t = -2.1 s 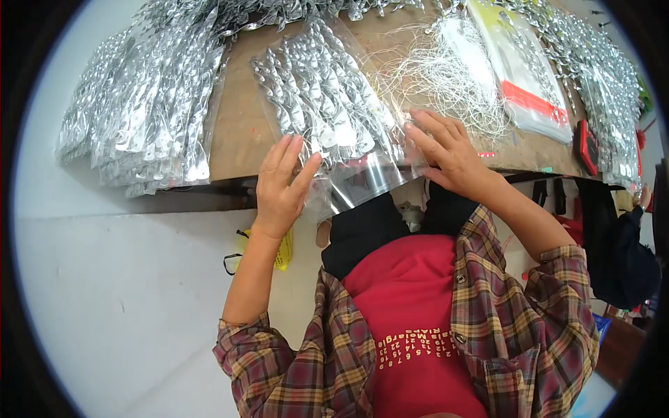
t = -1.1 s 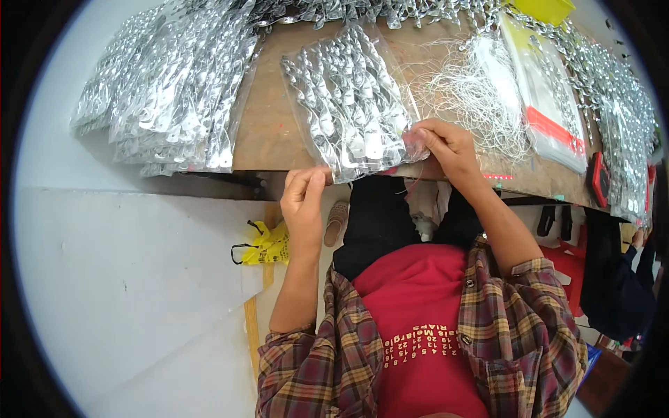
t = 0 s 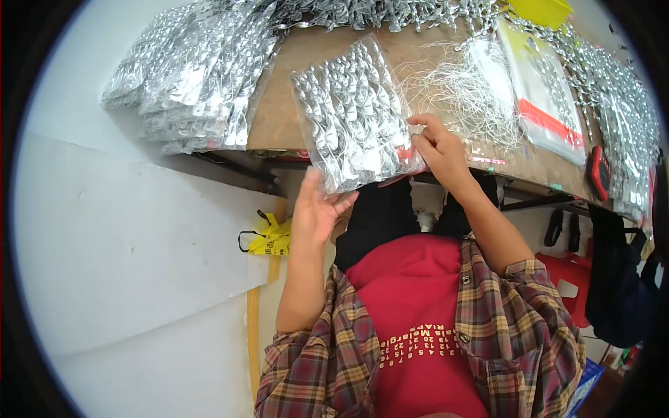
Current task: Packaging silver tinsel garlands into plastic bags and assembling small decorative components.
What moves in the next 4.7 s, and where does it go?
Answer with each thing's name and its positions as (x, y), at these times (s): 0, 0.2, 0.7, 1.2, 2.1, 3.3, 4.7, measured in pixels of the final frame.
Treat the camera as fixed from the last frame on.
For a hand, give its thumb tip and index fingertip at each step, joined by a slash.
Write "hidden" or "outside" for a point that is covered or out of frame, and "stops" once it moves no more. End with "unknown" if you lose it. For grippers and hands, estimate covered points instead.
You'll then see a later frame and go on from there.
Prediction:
clear plastic bag of silver spirals: (353, 115) (353, 115) (350, 113) (342, 115) (351, 113) (356, 113) (352, 98)
left hand: (312, 169)/(330, 164) (332, 166)/(338, 160) (322, 169)/(338, 162) (317, 172)/(334, 162) (319, 172)/(331, 163) (348, 166)/(348, 153) (213, 135)/(232, 108)
right hand: (417, 138)/(413, 122) (405, 141)/(410, 116) (393, 134)/(392, 108) (354, 139)/(347, 99) (405, 187)/(413, 144) (513, 257)/(514, 258) (456, 118)/(419, 77)

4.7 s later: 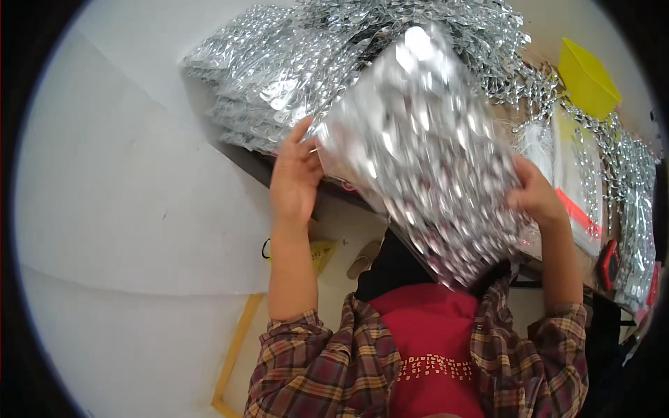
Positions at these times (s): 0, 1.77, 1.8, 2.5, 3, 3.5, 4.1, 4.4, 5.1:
clear plastic bag of silver spirals: (423, 157) (298, 89) stops
bundle of white strings: (535, 146) (535, 146) (535, 146) (535, 146) (536, 159) (536, 162) (529, 172) stops
left hand: (300, 149)/(320, 129) (346, 76)/(348, 49) (352, 76)/(356, 50) (425, 186)/(424, 164) (396, 172)/(394, 155) (390, 173)/(391, 157) (387, 174)/(390, 157) (385, 172)/(387, 155) (569, 339)/(555, 353)
right hand: (505, 201)/(483, 155) (520, 231)/(510, 224) (519, 233)/(509, 225) (500, 253)/(498, 237) (490, 168)/(491, 150) (459, 172)/(457, 150) (562, 141)/(559, 139) (598, 191)/(600, 189) (550, 193)/(546, 191)

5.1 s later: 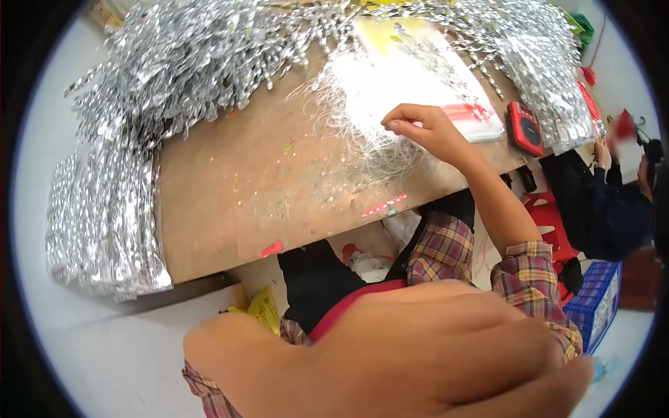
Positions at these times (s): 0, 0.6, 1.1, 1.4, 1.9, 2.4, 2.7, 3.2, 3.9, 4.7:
bunch of loose silver tinsel spirals: hidden hidden (169, 23) (169, 23) (131, 41) (130, 33) (150, 17) (179, 6) outside outside
left hand: outside (341, 258)/(353, 230) (254, 230)/(241, 216) (264, 231)/(250, 215) (243, 227)/(229, 210) (113, 46)/(97, 37) (135, 24)/(112, 18) (169, 13)/(164, 5) (237, 11)/outside (314, 45)/(317, 7)
right hand: (396, 124)/(391, 124) (393, 112)/(387, 110) (252, 45)/(242, 31) (158, 2)/outside (156, 34)/(161, 9) (173, 31)/(167, 13) (178, 33)/(166, 18) (215, 14)/outside outside outside

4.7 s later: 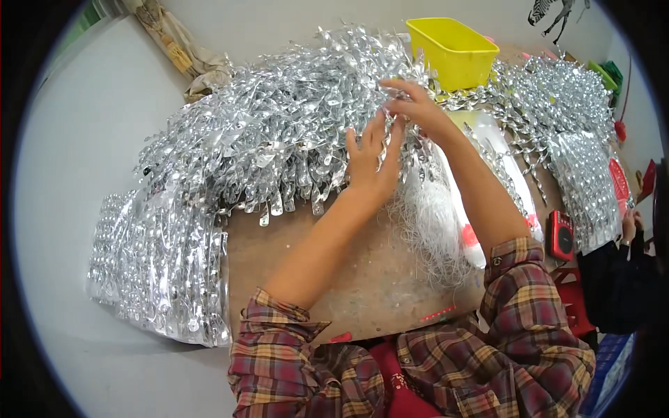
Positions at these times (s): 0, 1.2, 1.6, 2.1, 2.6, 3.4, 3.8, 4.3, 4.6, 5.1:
bunch of loose silver tinsel spirals: (371, 89) (397, 116) (457, 158) stops
left hand: (395, 158)/(404, 122) (268, 138)/(256, 118) (277, 154)/(267, 129) (277, 163)/(270, 135) (278, 164)/(268, 133) (275, 158)/(272, 136) (359, 158)/(357, 135) (349, 114)/(366, 99) (343, 118)/(350, 115) (224, 112)/(234, 91)
right hand: (391, 104)/(384, 82) (338, 32)/(339, 17) (346, 79)/(351, 66) (349, 56)/(350, 30) (288, 75)/(273, 62) (345, 181)/(335, 183) (375, 218)/(363, 215) (408, 290)/(401, 285) stops

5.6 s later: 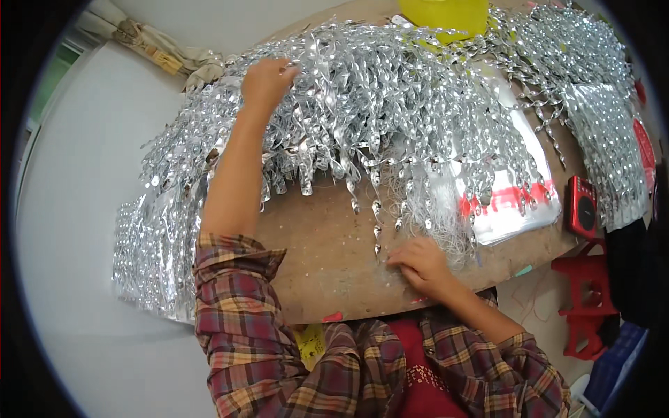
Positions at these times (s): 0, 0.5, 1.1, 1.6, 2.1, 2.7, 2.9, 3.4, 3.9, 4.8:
left hand: (297, 68)/(288, 62) (313, 165)/(319, 161) (279, 83)/(277, 65) (280, 68)/(278, 61) (337, 228)/(335, 209) (352, 283)/(351, 271) (353, 282)/(352, 271) (351, 285)/(352, 273) (351, 302)/(350, 283) (382, 335)/(392, 321)
right hand: (404, 266)/(394, 262) (403, 262)/(393, 257) (405, 260)/(396, 256) (401, 264)/(393, 259) (402, 258)/(392, 254) (382, 185)/(371, 183) (373, 158)/(366, 156) (387, 192)/(374, 181) (462, 203)/(457, 195) (473, 152)/(469, 146)

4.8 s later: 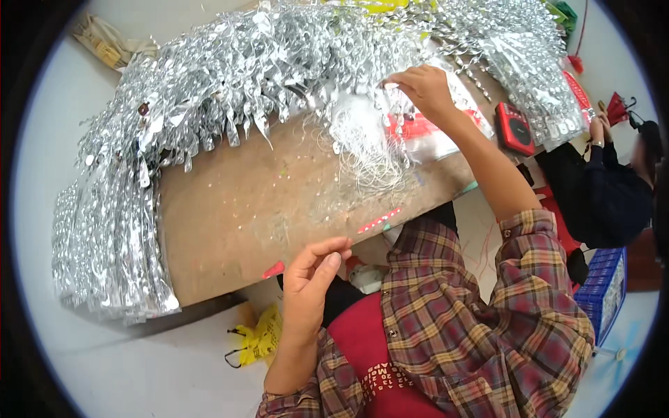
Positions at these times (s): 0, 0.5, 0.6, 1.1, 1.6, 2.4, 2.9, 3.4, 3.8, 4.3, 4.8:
single silver spiral strip: (397, 123) (342, 251) (326, 254) (288, 226) (324, 230) (346, 233) (349, 235) (351, 249) (348, 245) (317, 252) (307, 268)
single white string: hidden hidden hidden hidden (380, 188) (351, 208) (357, 210) (361, 223) (352, 212) (362, 195) (337, 233)
left hand: (334, 257)/(341, 241) (311, 202)/(343, 193) (300, 201)/(322, 186) (293, 226)/(285, 207) (327, 232)/(316, 203) (354, 246)/(344, 212) (358, 248)/(347, 215) (350, 229)/(354, 221) (347, 222)/(348, 220) (352, 231)/(352, 204) (320, 270)/(318, 246)
right hand: (398, 86)/(393, 81) (349, 228)/(334, 230) (329, 232)/(312, 232) (411, 187)/(407, 183) (398, 199)/(394, 196) (374, 212)/(370, 196) (375, 212)/(369, 198) (373, 226)/(369, 218) (365, 214)/(359, 214) (377, 173)/(372, 182) (369, 192)/(364, 198)

